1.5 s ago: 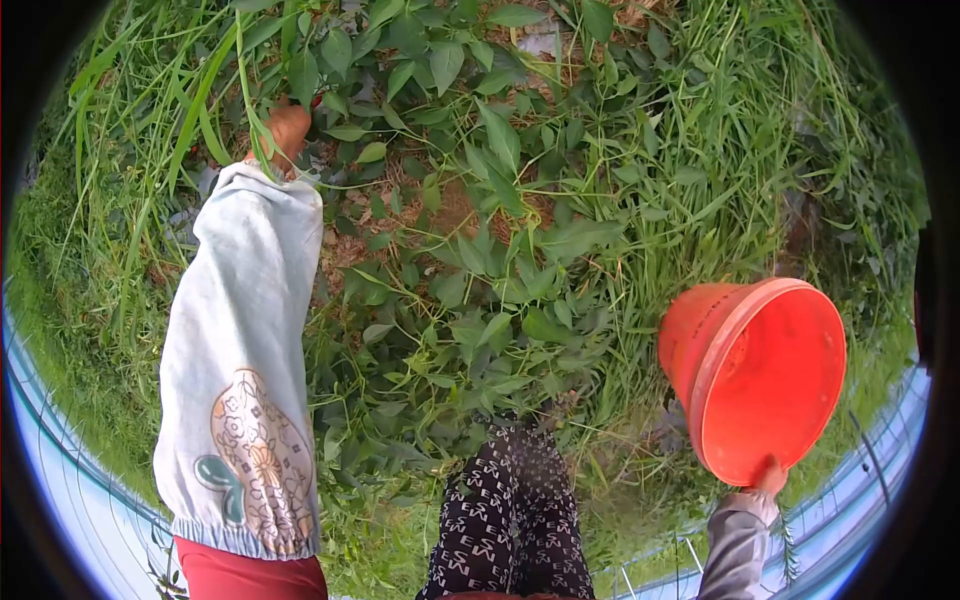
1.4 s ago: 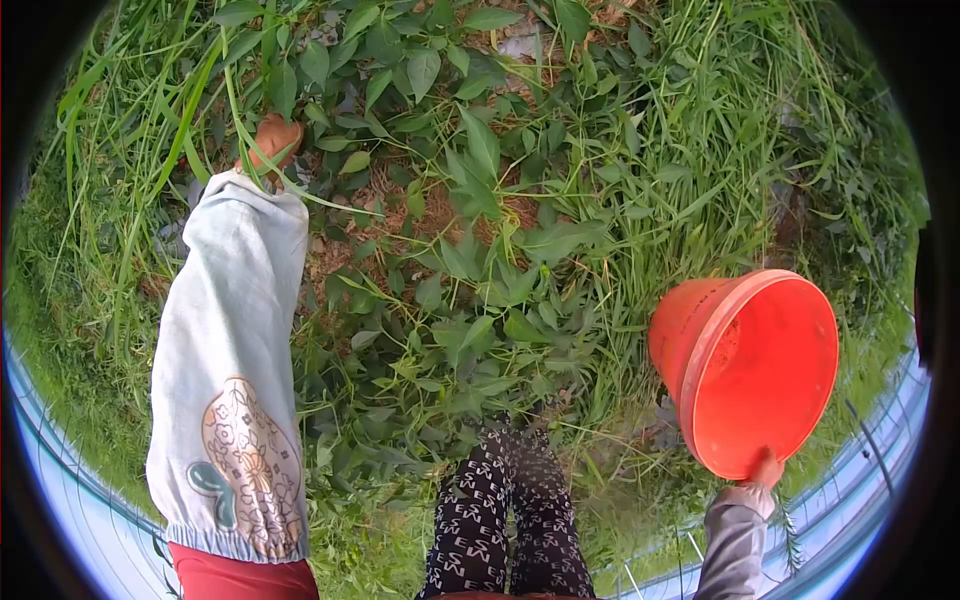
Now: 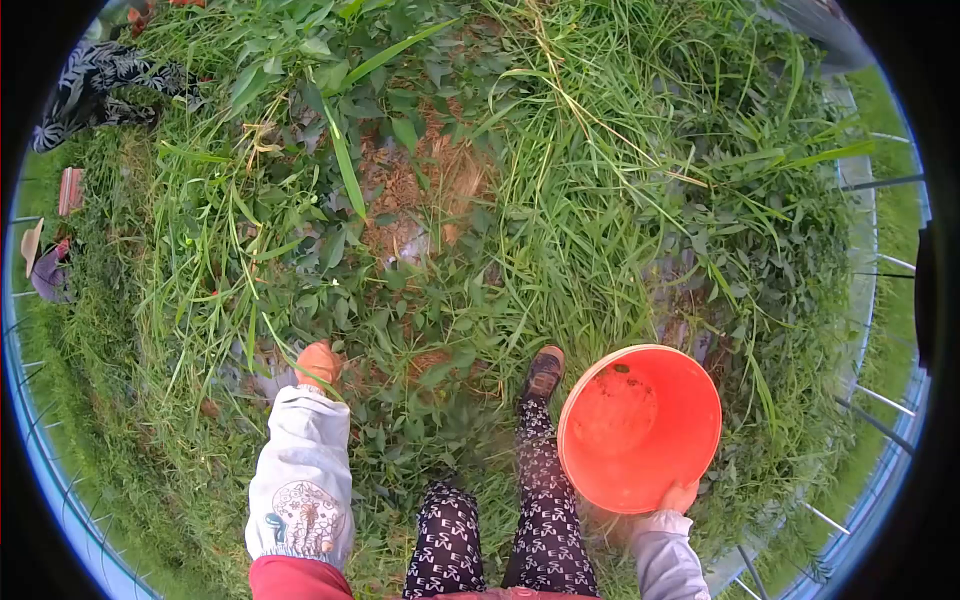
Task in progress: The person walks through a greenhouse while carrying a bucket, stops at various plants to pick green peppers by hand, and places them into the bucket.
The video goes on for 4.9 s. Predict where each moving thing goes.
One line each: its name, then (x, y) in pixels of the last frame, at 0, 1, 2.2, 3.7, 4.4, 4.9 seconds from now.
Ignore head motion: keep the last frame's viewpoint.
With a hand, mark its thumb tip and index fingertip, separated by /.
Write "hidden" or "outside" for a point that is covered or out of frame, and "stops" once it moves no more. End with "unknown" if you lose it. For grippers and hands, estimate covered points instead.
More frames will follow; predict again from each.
orange plastic bucket: (639, 427) (726, 332) outside outside outside outside
left hand: (333, 354)/(328, 354) (753, 282)/(751, 268) outside outside outside outside
right hand: (678, 477)/(692, 461) (785, 394)/(791, 365) outside outside unknown

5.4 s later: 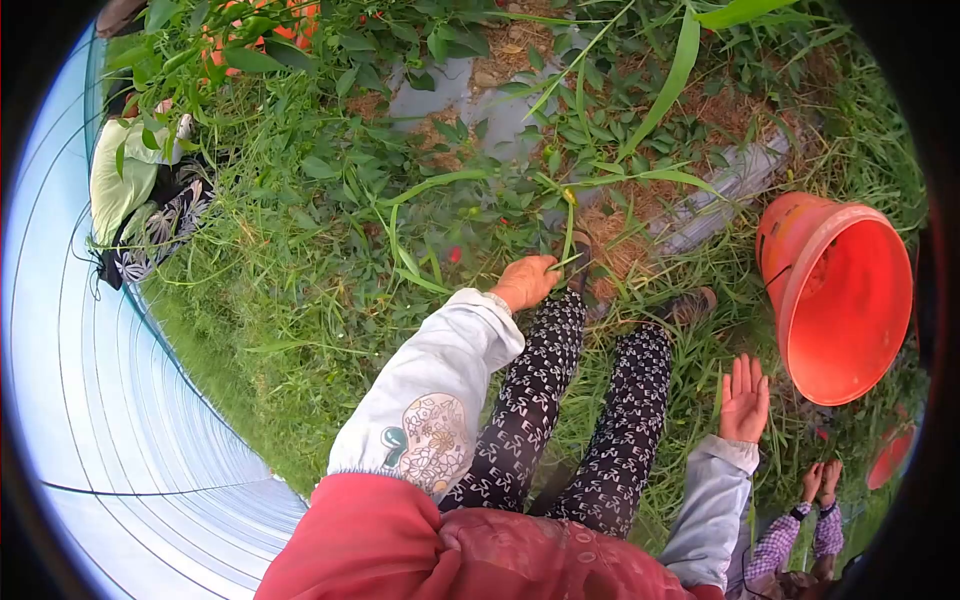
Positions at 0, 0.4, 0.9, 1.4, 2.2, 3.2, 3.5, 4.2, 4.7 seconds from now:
long grass blade: hidden hidden (572, 307) (551, 321) (504, 338) hidden hidden hidden hidden
left hand: (558, 275)/(549, 257) (450, 417)/(441, 414) (539, 346)/(540, 312) (512, 352)/(514, 328) (493, 374)/(497, 351) (535, 205)/(545, 193) (543, 188)/(549, 180) (546, 183)/(532, 172) (551, 145)/(537, 134)
right hand: (768, 379)/(757, 358) (624, 351)/(618, 337) (610, 337)/(605, 327) (558, 323)/(553, 306) (523, 349)/(517, 332) (544, 311)/(540, 295) (550, 308)/(545, 293) (558, 298)/(551, 279) (563, 293)/(554, 274)

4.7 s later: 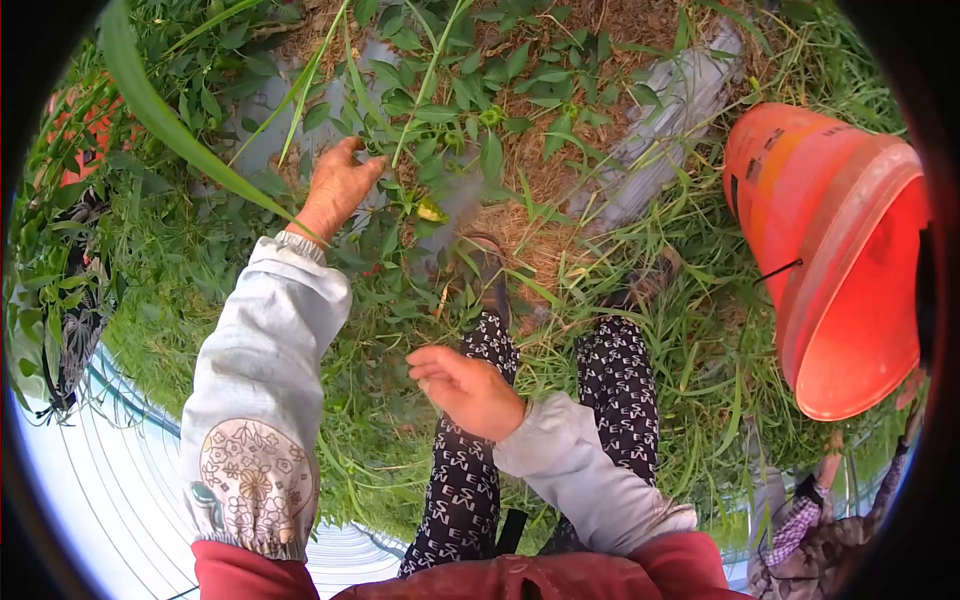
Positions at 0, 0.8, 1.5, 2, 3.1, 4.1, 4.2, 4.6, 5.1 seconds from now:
handful of green peppers: hidden hidden hidden hidden (548, 314) (533, 342) (535, 343) (532, 342) (561, 310)
left hand: (376, 160)/(360, 148) (345, 164)/(345, 163) (406, 199)/(393, 192) (364, 182)/(360, 178) (572, 314)/(541, 274) (497, 197)/(501, 139) (482, 192)/(491, 142) (552, 111)/(562, 83) (589, 306)/(561, 257)
right hand: (432, 386)/(416, 359) (443, 386)/(430, 360) (443, 381)/(433, 359) (441, 378)/(430, 356) (561, 297)/(532, 268) (536, 316)/(519, 290) (538, 314)/(520, 290) (535, 314)/(517, 290) (573, 301)/(543, 271)

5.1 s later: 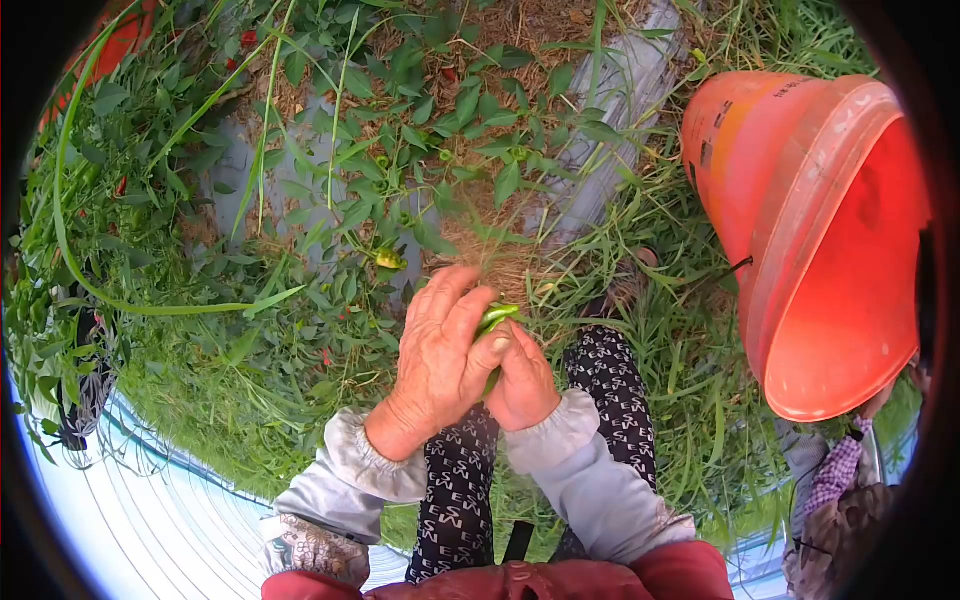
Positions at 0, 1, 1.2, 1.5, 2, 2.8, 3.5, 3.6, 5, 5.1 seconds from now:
handful of green peppers: (489, 342) (472, 357) (472, 358) (452, 360) (466, 334) (455, 352) hidden hidden hidden hidden
small bunch of green peppers: hidden hidden hidden (423, 242) (420, 261) (413, 335) (465, 354) (512, 379) (660, 351) (671, 307)
left hand: (510, 337)/(484, 290) (375, 167)/(385, 175) (400, 166)/(408, 185) (441, 265)/(433, 212) (434, 294)/(439, 243) (432, 333)/(414, 303) (469, 359)/(480, 330) (501, 381)/(523, 360) (611, 350)/(628, 331) (640, 338)/(647, 315)
right hand: (500, 332)/(473, 304) (471, 331)/(455, 321) (470, 333)/(455, 322) (463, 337)/(446, 322) (438, 357)/(448, 319) (443, 380)/(438, 330) (421, 389)/(416, 361) (425, 382)/(424, 354) (391, 402)/(387, 366) (405, 403)/(404, 360)

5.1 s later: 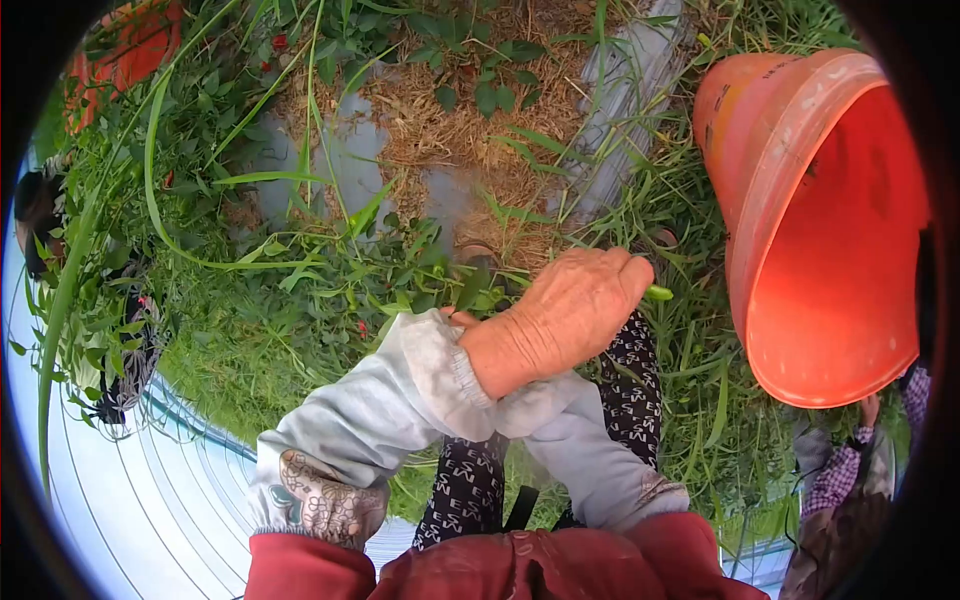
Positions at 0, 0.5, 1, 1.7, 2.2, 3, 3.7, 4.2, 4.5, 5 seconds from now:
handful of green peppers: hidden (446, 347) (501, 357) (813, 451) hidden hidden hidden hidden hidden hidden
small bunch of green peppers: (653, 291) (503, 252) (331, 219) (809, 477) hidden hidden hidden hidden hidden hidden
left hand: (623, 317)/(630, 297) (351, 229)/(353, 214) (358, 230)/(353, 175) (789, 513)/(843, 403) (292, 307)/(304, 286) (218, 353)/(214, 336) (213, 247)/(213, 242) (219, 279)/(220, 272) (221, 305)/(214, 287) (266, 322)/(256, 301)
right hand: (426, 363)/(427, 327) (433, 360)/(436, 336) (484, 325)/(480, 308) (853, 454)/(841, 405) (683, 443)/(660, 393) (241, 402)/(245, 387) (293, 334)/(297, 326) (291, 325)/(293, 320) (286, 326)/(289, 319) (248, 320)/(248, 313)

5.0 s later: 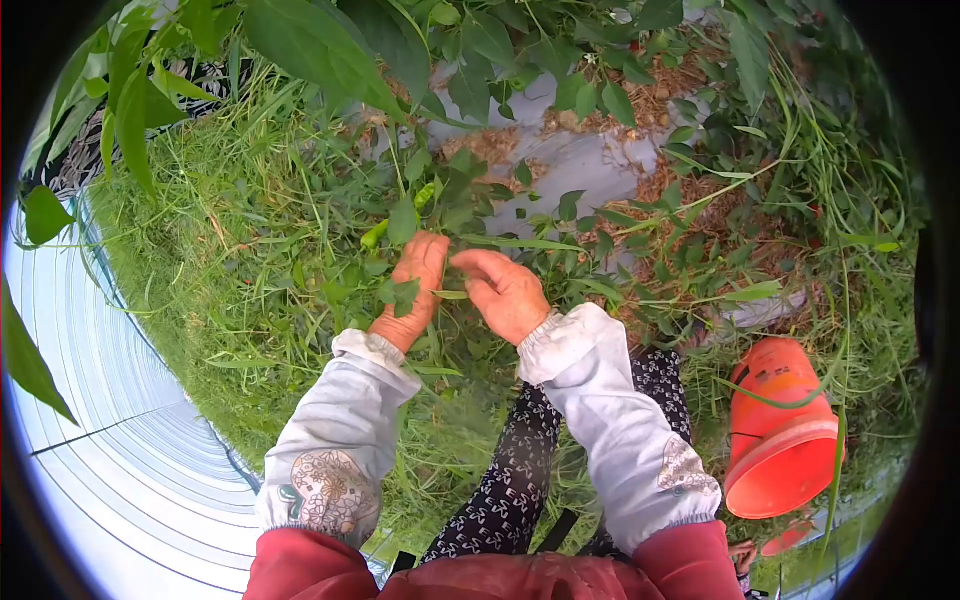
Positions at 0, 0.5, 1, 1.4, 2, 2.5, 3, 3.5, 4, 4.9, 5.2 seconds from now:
handful of green peppers: (377, 234) (377, 234) (254, 210) hidden hidden hidden (317, 194) (327, 238) (364, 192) (486, 337) (651, 311)
left hand: (430, 271)/(447, 241) (430, 271)/(423, 249) (259, 199)/(251, 184) (333, 249)/(324, 227) (346, 272)/(346, 239) (383, 353)/(379, 317) (329, 205)/(319, 202) (344, 250)/(341, 231) (377, 195)/(366, 195) (503, 356)/(485, 313) (627, 359)/(646, 292)
right hand: (473, 279)/(466, 264) (431, 256)/(423, 261) (441, 279)/(442, 270) (446, 227)/(440, 206) (382, 220)/(355, 193) (411, 293)/(387, 284) (438, 298)/(422, 293) (433, 299)/(428, 294) (433, 299)/(429, 299) (537, 313)/(523, 259) (671, 283)/(637, 264)

